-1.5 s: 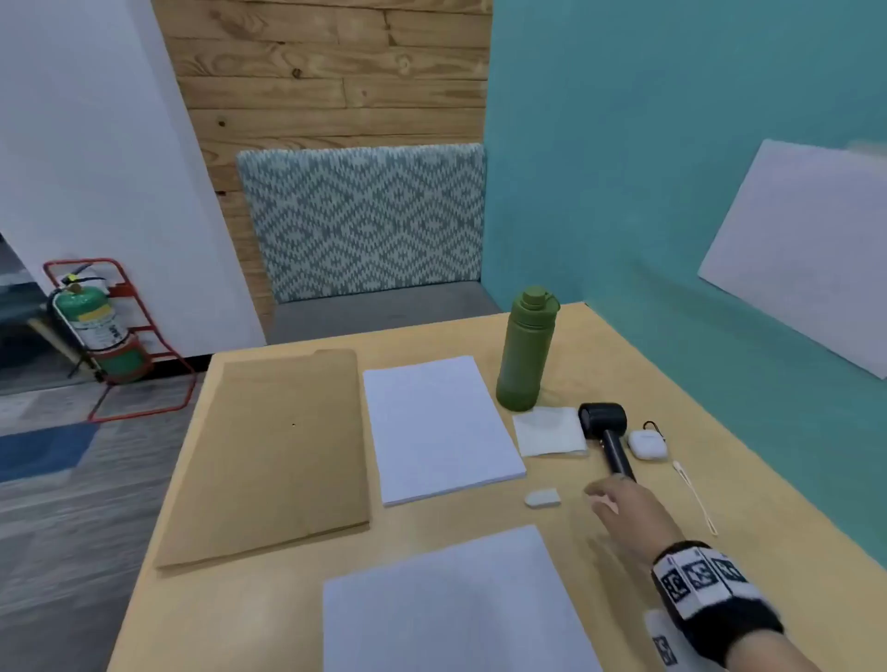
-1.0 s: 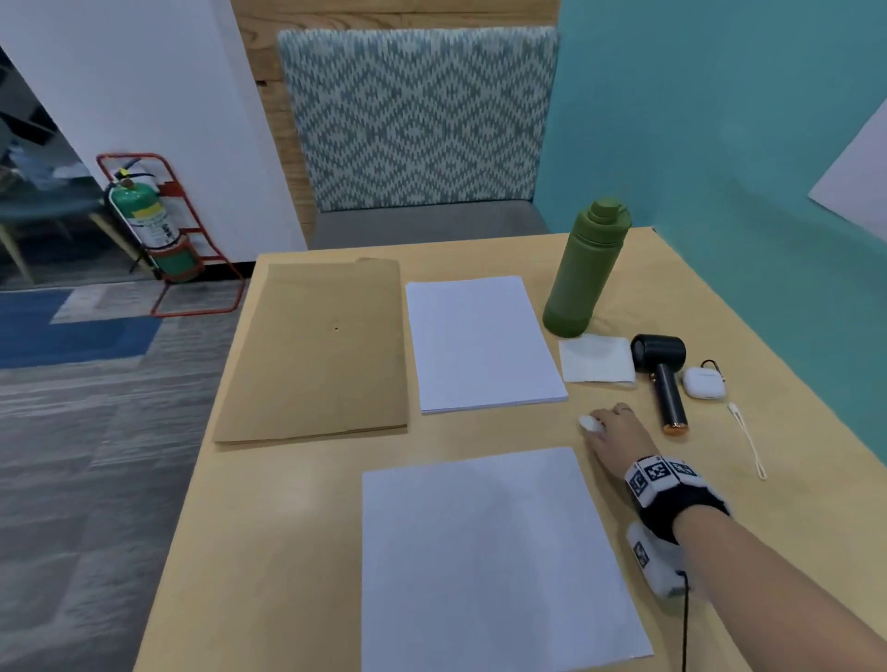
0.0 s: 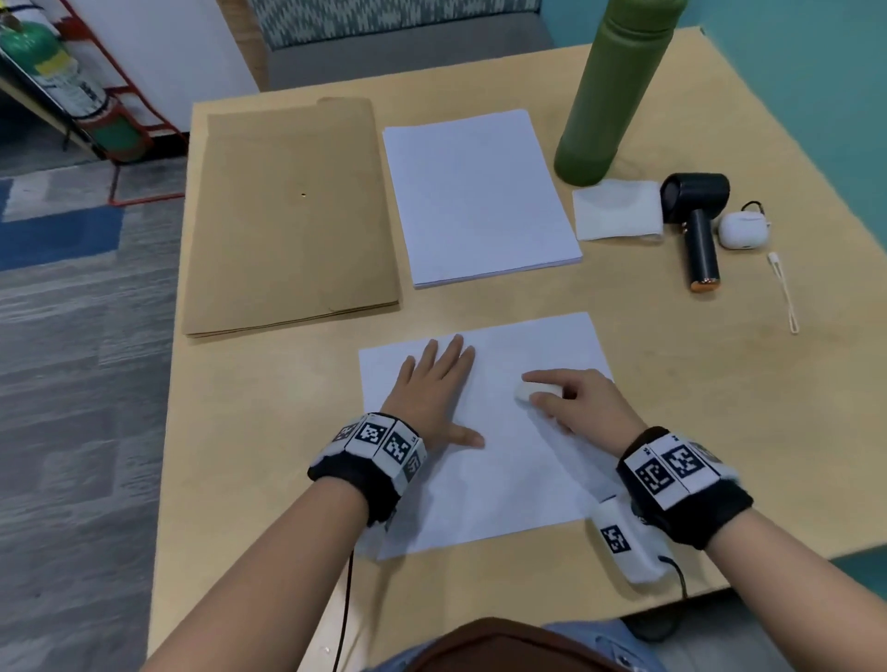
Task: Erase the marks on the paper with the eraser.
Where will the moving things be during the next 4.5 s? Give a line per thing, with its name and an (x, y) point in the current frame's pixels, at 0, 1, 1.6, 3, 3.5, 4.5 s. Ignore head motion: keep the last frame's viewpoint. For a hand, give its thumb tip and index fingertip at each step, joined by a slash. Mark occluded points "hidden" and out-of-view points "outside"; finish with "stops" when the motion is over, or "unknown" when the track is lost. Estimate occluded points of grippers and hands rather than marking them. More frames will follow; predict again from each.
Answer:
small white eraser: (535, 392) (488, 386) (480, 424) (524, 388) (492, 433) (563, 377)
white paper sheet with faint marks: (488, 430) (488, 430) (488, 430) (480, 435) (489, 429) (489, 411)
left hand: (487, 440)/(469, 344) (478, 475)/(466, 345) (480, 473)/(467, 343) (491, 468)/(483, 359) (492, 469)/(487, 359) (495, 466)/(459, 344)
right hand: (530, 395)/(517, 378) (479, 385)/(473, 373) (477, 422)/(465, 406) (509, 389)/(504, 385) (485, 424)/(481, 419) (550, 369)/(555, 366)

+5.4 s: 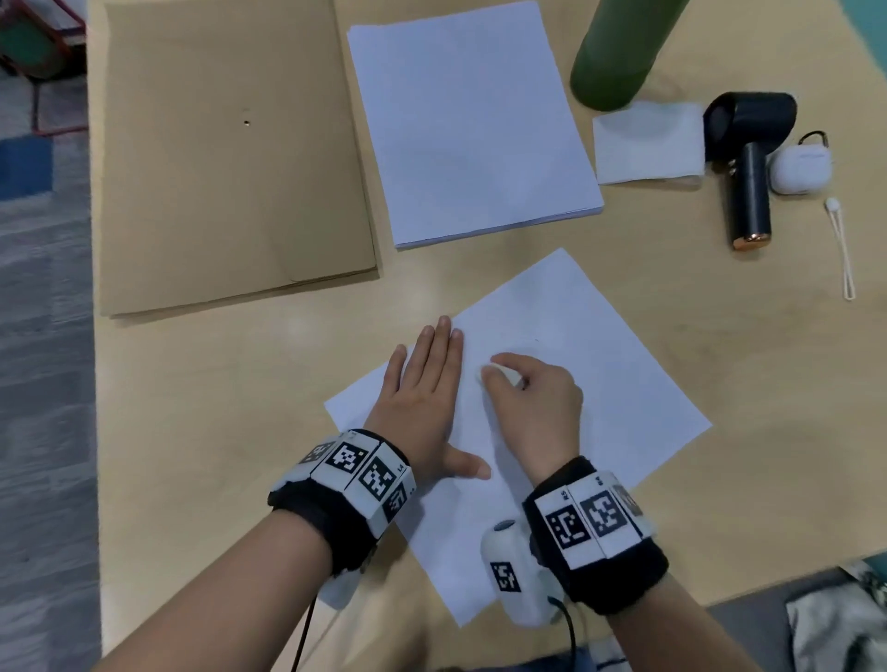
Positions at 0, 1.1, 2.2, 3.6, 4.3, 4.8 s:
small white eraser: (502, 374) (513, 375) (581, 324) (537, 309) (546, 314) (556, 324)
left hand: (502, 464)/(450, 324) (483, 382)/(454, 296) (477, 388)/(476, 298) (537, 391)/(506, 294) (538, 394)/(509, 297) (541, 425)/(509, 297)
right hand: (494, 358)/(494, 348) (497, 371)/(501, 364) (570, 320)/(571, 309) (544, 309)/(526, 302) (548, 317)/(530, 309) (554, 331)/(542, 318)

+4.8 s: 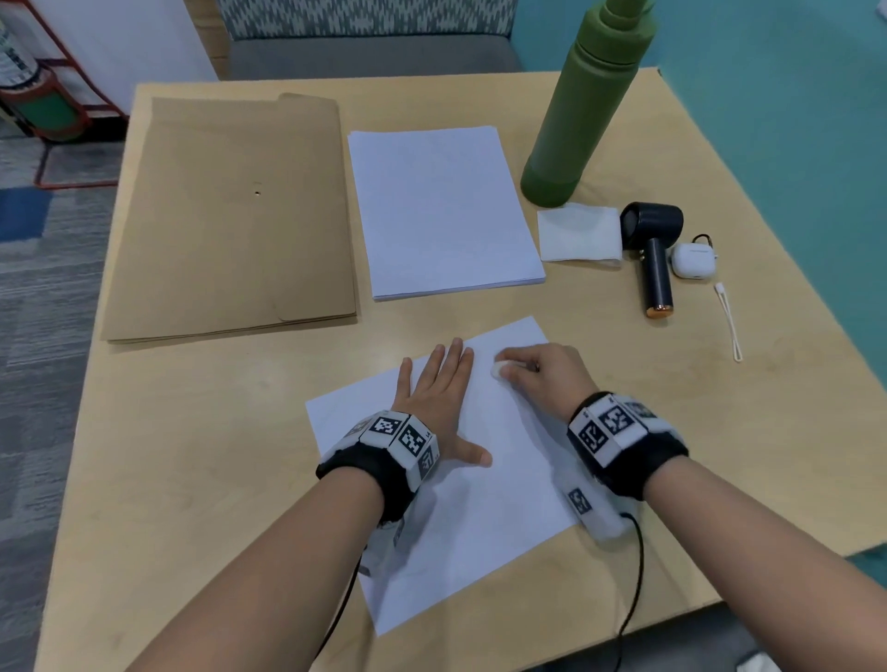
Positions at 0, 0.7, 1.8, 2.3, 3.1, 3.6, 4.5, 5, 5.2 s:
small white eraser: (504, 369) (503, 407) (453, 392) (473, 365) (433, 383) (444, 399) (451, 390) (499, 399) (462, 416)
left hand: (492, 458)/(467, 345) (493, 458)/(467, 346) (424, 468)/(388, 356) (424, 469)/(389, 356) (424, 470)/(392, 356) (421, 482)/(403, 362) stops
right hand: (502, 374)/(494, 364) (504, 407)/(492, 395) (450, 384)/(458, 374) (465, 357)/(472, 361) (427, 383)/(437, 380) (444, 386)/(427, 387) (448, 391)/(434, 378) (494, 394)/(496, 384) (448, 415)/(455, 408)

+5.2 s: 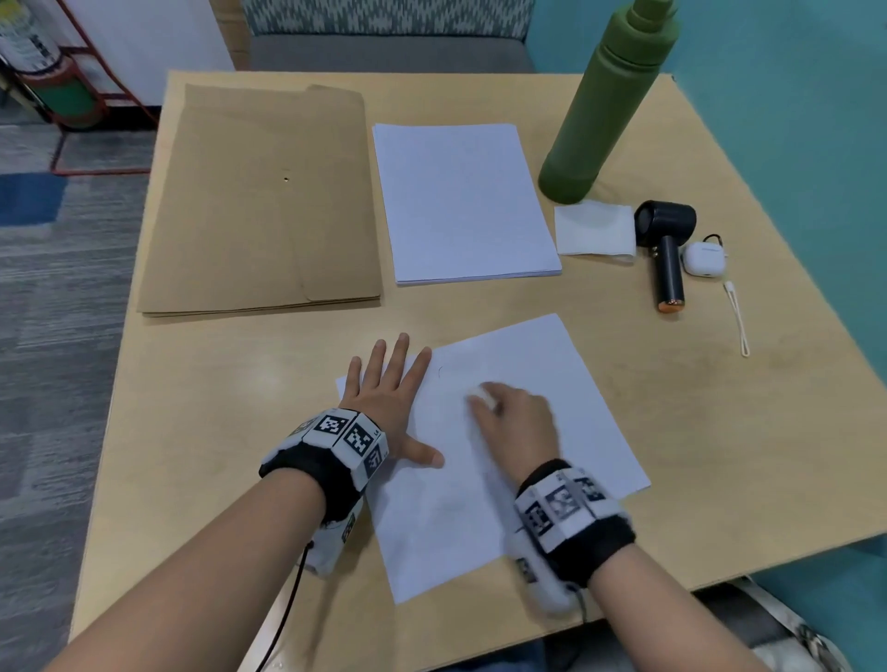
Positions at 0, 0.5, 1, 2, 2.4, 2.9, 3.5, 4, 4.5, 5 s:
small white eraser: (481, 398) (467, 436) (516, 420) (558, 420) (554, 434) (555, 443) (480, 457) (498, 460) (501, 452) (482, 456)
left hand: (441, 464)/(424, 347) (442, 463)/(423, 348) (444, 464)/(424, 347) (448, 464)/(425, 347) (447, 463)/(424, 347) (449, 464)/(426, 348) (448, 463)/(425, 347) (448, 465)/(426, 348) (466, 488)/(453, 369) (464, 493)/(448, 366)
right hand: (468, 395)/(473, 391) (460, 436)/(459, 432) (516, 413)/(518, 407) (549, 413)/(551, 415) (548, 427)/(552, 425) (551, 437)/(550, 436) (478, 451)/(479, 451) (501, 446)/(505, 441) (499, 444)/(502, 450) (481, 448)/(483, 454)

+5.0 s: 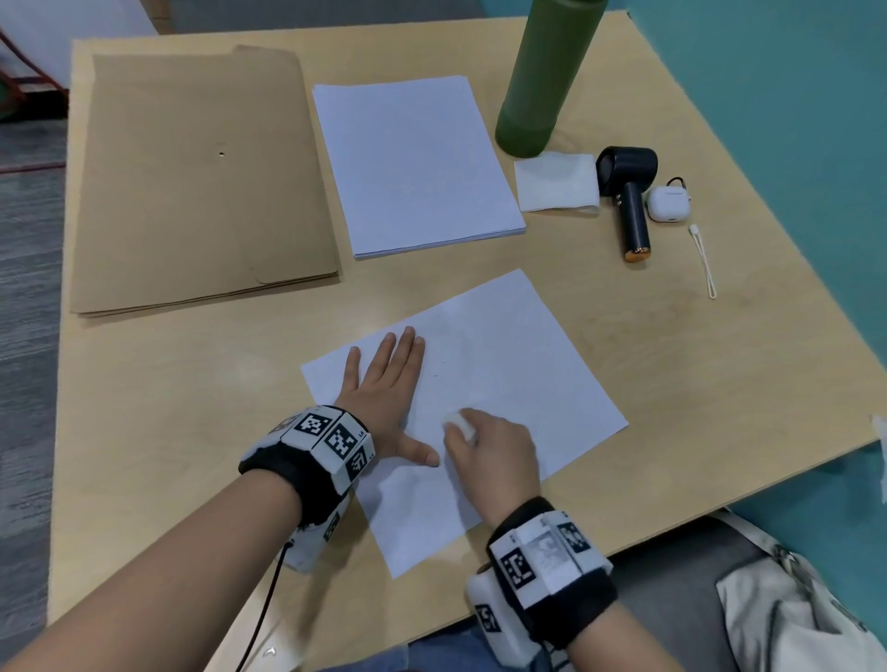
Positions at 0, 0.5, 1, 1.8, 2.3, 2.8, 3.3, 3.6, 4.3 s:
small white eraser: (459, 424) (445, 426) (508, 407) (486, 377) (458, 432) (427, 429) (448, 439) (499, 405) (513, 396)
white paper sheet with faint marks: (462, 409) (462, 409) (460, 410) (459, 409) (462, 409) (444, 390) stops
left hand: (443, 462)/(417, 337) (445, 460)/(419, 337) (443, 463)/(417, 336) (446, 461)/(417, 339) (451, 479)/(448, 363) (440, 462)/(426, 347) (445, 465)/(423, 346) (447, 461)/(421, 342) (452, 461)/(421, 342)
right hand: (456, 416)/(460, 422) (438, 419)/(438, 434) (504, 397)/(509, 396) (488, 374)/(494, 364) (450, 428)/(457, 426) (425, 425)/(431, 425) (437, 436)/(441, 435) (480, 403)/(484, 409) (506, 392)/(507, 393)

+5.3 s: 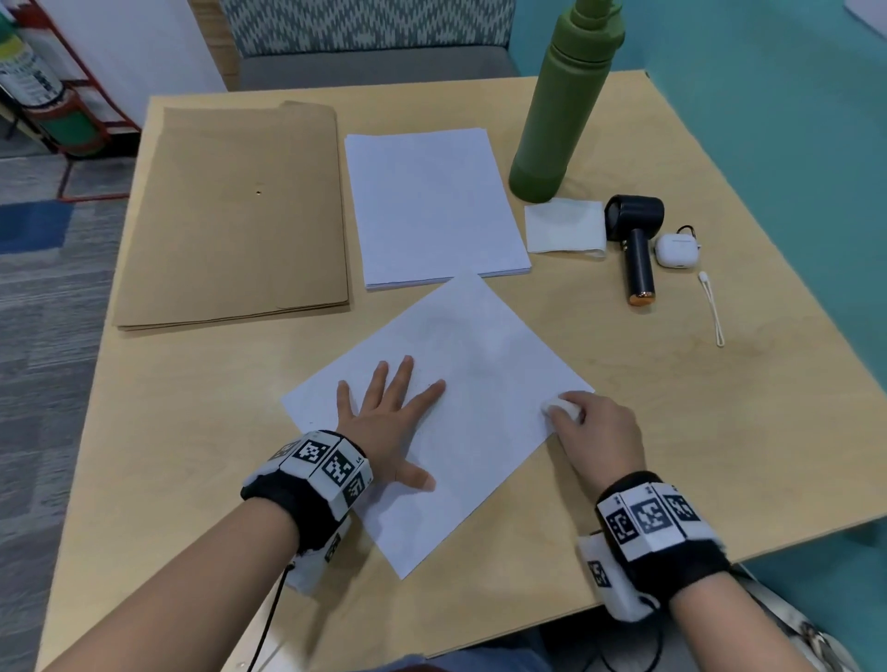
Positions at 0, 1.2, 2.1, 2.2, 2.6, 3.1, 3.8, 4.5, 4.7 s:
small white eraser: (560, 407) (506, 429) (553, 374) (556, 377) (554, 381) (564, 382) stops
white paper sheet with faint marks: (439, 412) (435, 411) (422, 416) (415, 419) stops
left hand: (436, 486)/(439, 381) (491, 472)/(502, 368) (444, 458)/(484, 396) (465, 435)/(492, 381) (435, 476)/(408, 404) (580, 416)/(541, 373) (415, 420)/(365, 365) (377, 369)/(300, 328) (519, 400)/(485, 347)
right hand: (556, 406)/(555, 401) (499, 426)/(494, 413) (562, 372)/(550, 376) (564, 373)/(550, 377) (565, 378)/(552, 376) (571, 380)/(555, 378) (575, 381)/(565, 385) stops

